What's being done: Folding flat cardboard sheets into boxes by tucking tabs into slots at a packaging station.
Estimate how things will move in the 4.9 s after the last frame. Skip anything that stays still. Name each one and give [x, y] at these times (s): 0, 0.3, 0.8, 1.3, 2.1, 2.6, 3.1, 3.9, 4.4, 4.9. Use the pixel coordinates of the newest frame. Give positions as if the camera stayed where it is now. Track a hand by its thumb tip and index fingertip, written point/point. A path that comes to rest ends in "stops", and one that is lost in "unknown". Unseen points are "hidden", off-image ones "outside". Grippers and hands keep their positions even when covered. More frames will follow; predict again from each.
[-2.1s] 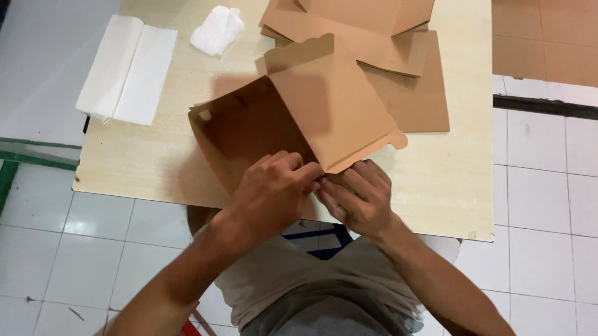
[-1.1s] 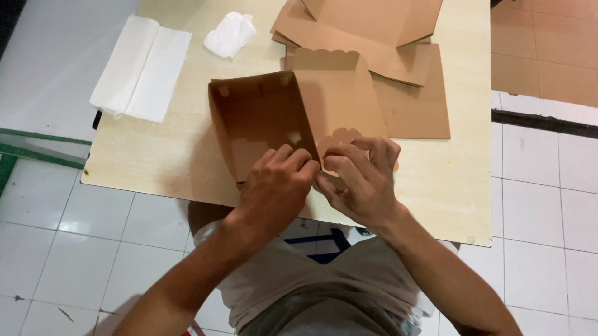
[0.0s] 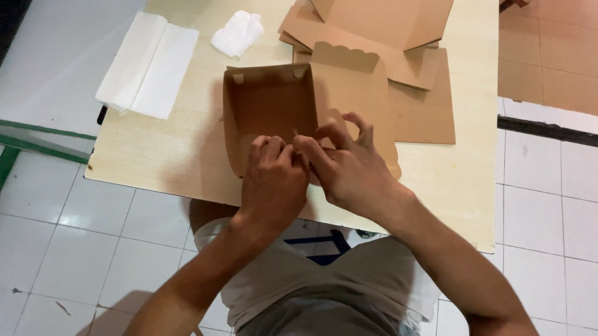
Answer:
brown cardboard box with scalloped lid: [312, 110] [310, 112] [304, 107] [304, 110] [312, 116] [313, 135] [317, 159] [329, 189] [340, 172] [392, 171]
left hand: [305, 163]/[298, 166] [304, 159]/[299, 164] [285, 168]/[278, 154] [251, 186]/[203, 140] [269, 183]/[255, 184] [269, 200]/[257, 213] [309, 110]/[291, 81] [321, 98]/[324, 110] [313, 70]/[310, 87] [318, 98]/[308, 98]
right hand: [310, 157]/[297, 149] [311, 159]/[294, 150] [325, 153]/[287, 134] [358, 100]/[372, 50] [371, 94]/[375, 81] [355, 83]/[360, 56] [362, 72]/[360, 68] [370, 85]/[364, 92] [394, 77]/[392, 36] [349, 107]/[353, 87]

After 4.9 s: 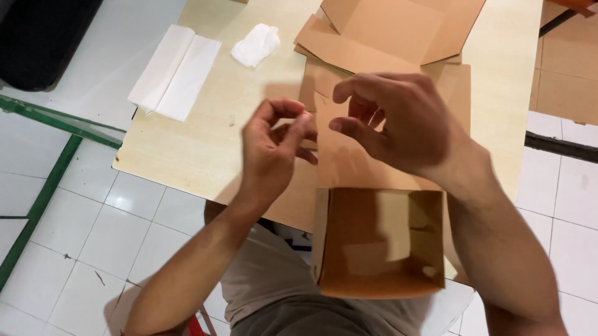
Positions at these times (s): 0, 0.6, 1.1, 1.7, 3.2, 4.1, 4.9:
brown cardboard box with scalloped lid: [378, 191] [382, 189] [383, 185] [384, 168] [295, 98] [319, 82] [319, 84]
left hand: [306, 113]/[300, 112] [339, 132]/[337, 139] [357, 202]/[353, 199] [314, 190]/[240, 77] [283, 152]/[273, 163] [306, 157]/[301, 162] [316, 165]/[315, 165]
right hand: [333, 124]/[338, 105] [339, 127]/[361, 127] [323, 180]/[349, 142] [523, 187]/[499, 151] [305, 165]/[301, 170] [306, 159]/[310, 172] [314, 163]/[317, 172]

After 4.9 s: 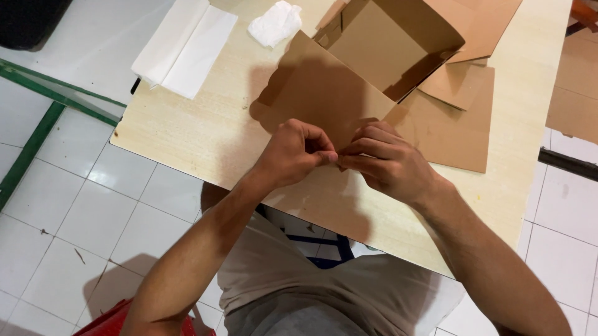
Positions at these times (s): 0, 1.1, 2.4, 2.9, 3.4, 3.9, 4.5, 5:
left hand: [336, 156]/[335, 157] [343, 155]/[340, 158] [344, 157]/[341, 157] [342, 151]/[343, 150] [340, 155]/[344, 155] [340, 155]/[347, 152] [339, 158]/[342, 154] [336, 158]/[342, 157]
right hand: [340, 155]/[341, 164] [343, 159]/[349, 169] [348, 149]/[354, 169] [348, 145]/[353, 166] [346, 158]/[353, 170] [345, 160]/[355, 173] [349, 156]/[356, 175] [352, 154]/[357, 172]

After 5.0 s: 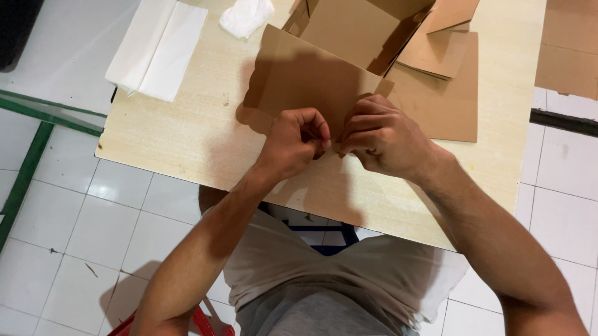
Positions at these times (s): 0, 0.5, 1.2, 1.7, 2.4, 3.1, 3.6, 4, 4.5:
brown cardboard box with scalloped lid: [332, 56] [330, 54] [329, 53] [330, 50] [334, 44] [339, 44] stops
left hand: [324, 144]/[329, 142] [320, 141]/[330, 140] [321, 138]/[316, 135] [325, 137]/[319, 141] [321, 130]/[325, 139] [326, 136]/[331, 132] [326, 135]/[333, 132] [335, 140]/[338, 135] [331, 145]/[327, 134]
right hand: [337, 138]/[344, 156] [338, 137]/[341, 154] [338, 131]/[337, 155] [338, 131]/[339, 150] [336, 130]/[338, 141] [339, 123]/[342, 140] [339, 122]/[340, 143] [348, 125]/[344, 146] [333, 127]/[333, 139]

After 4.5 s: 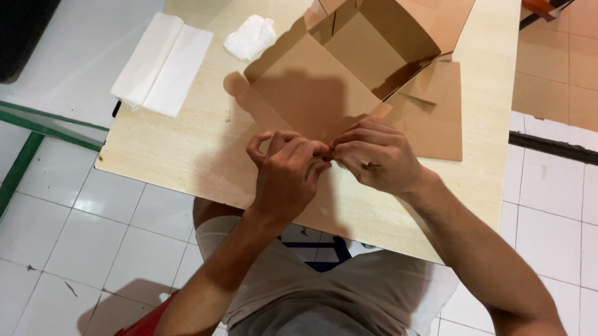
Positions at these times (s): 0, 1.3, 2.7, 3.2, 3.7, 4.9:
brown cardboard box with scalloped lid: [340, 71] [340, 75] [339, 63] [341, 67] [349, 69] [362, 72]
left hand: [327, 163]/[324, 153] [330, 166]/[328, 152] [314, 156]/[320, 153] [322, 159]/[325, 157] [325, 159]/[333, 154] [327, 153]/[328, 160]

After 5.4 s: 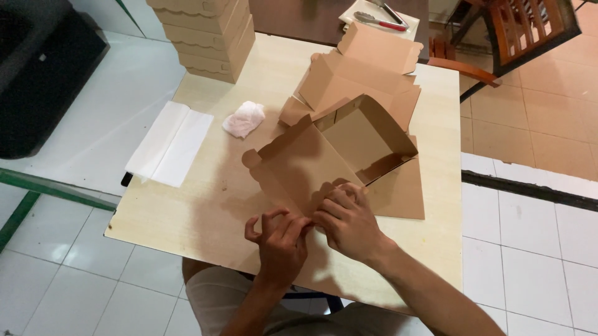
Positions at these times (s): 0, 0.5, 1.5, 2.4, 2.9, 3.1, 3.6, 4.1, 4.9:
brown cardboard box with scalloped lid: [335, 157] [335, 156] [344, 159] [343, 160] [341, 159] [340, 166] [343, 175] [342, 170] [334, 178]
left hand: [308, 219]/[308, 226] [299, 221]/[305, 225] [306, 221]/[309, 222] [299, 219]/[305, 224] [289, 221]/[303, 224] [302, 222]/[304, 221] [287, 230]/[269, 209] [295, 227]/[270, 210] [273, 211]/[258, 190]
right hand: [316, 214]/[314, 219] [315, 212]/[311, 220] [323, 213]/[310, 211] [323, 215]/[315, 229] [316, 212]/[313, 229] [319, 221]/[314, 238] [323, 224]/[318, 238] [318, 223]/[310, 233] [305, 241]/[290, 240]

